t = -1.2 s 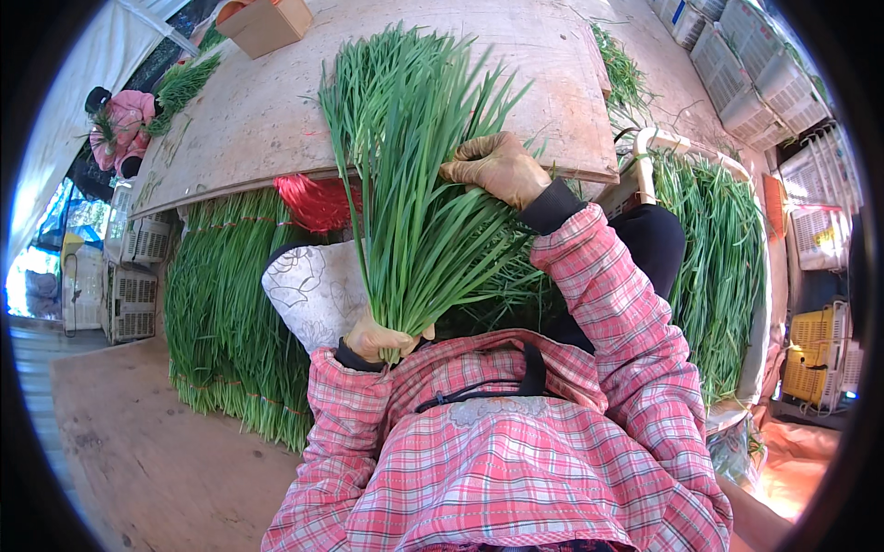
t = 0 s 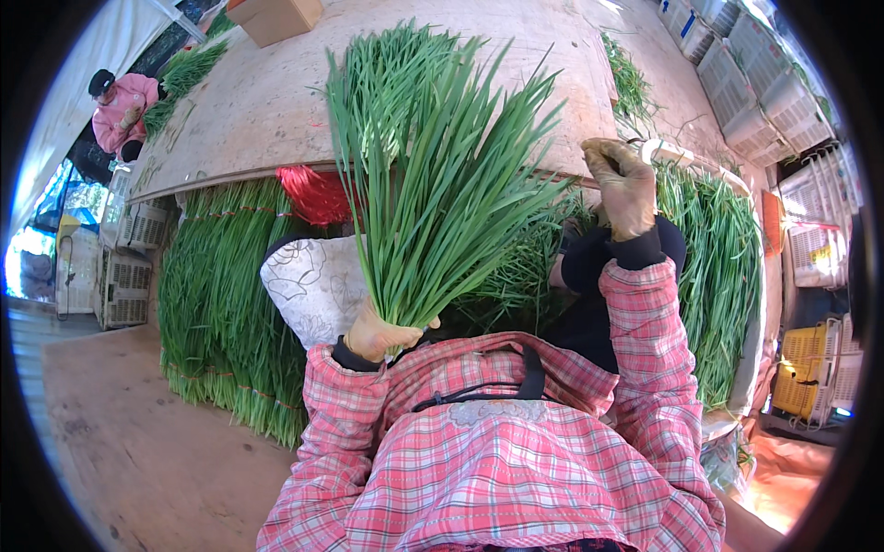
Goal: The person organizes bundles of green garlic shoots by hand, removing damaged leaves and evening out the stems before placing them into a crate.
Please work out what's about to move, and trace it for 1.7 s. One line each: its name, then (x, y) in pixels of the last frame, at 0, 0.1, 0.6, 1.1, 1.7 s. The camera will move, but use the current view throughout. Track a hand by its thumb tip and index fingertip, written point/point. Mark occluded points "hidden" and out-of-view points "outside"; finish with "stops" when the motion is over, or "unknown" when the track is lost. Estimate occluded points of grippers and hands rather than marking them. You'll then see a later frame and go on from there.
bunch of green garlic shoots: (428, 214) (432, 211) (444, 221) (441, 222) (452, 220)
right hand: (586, 148)/(586, 142) (600, 139)/(601, 135) (519, 143)/(515, 125) (592, 123)/(591, 126) (553, 132)/(549, 119)

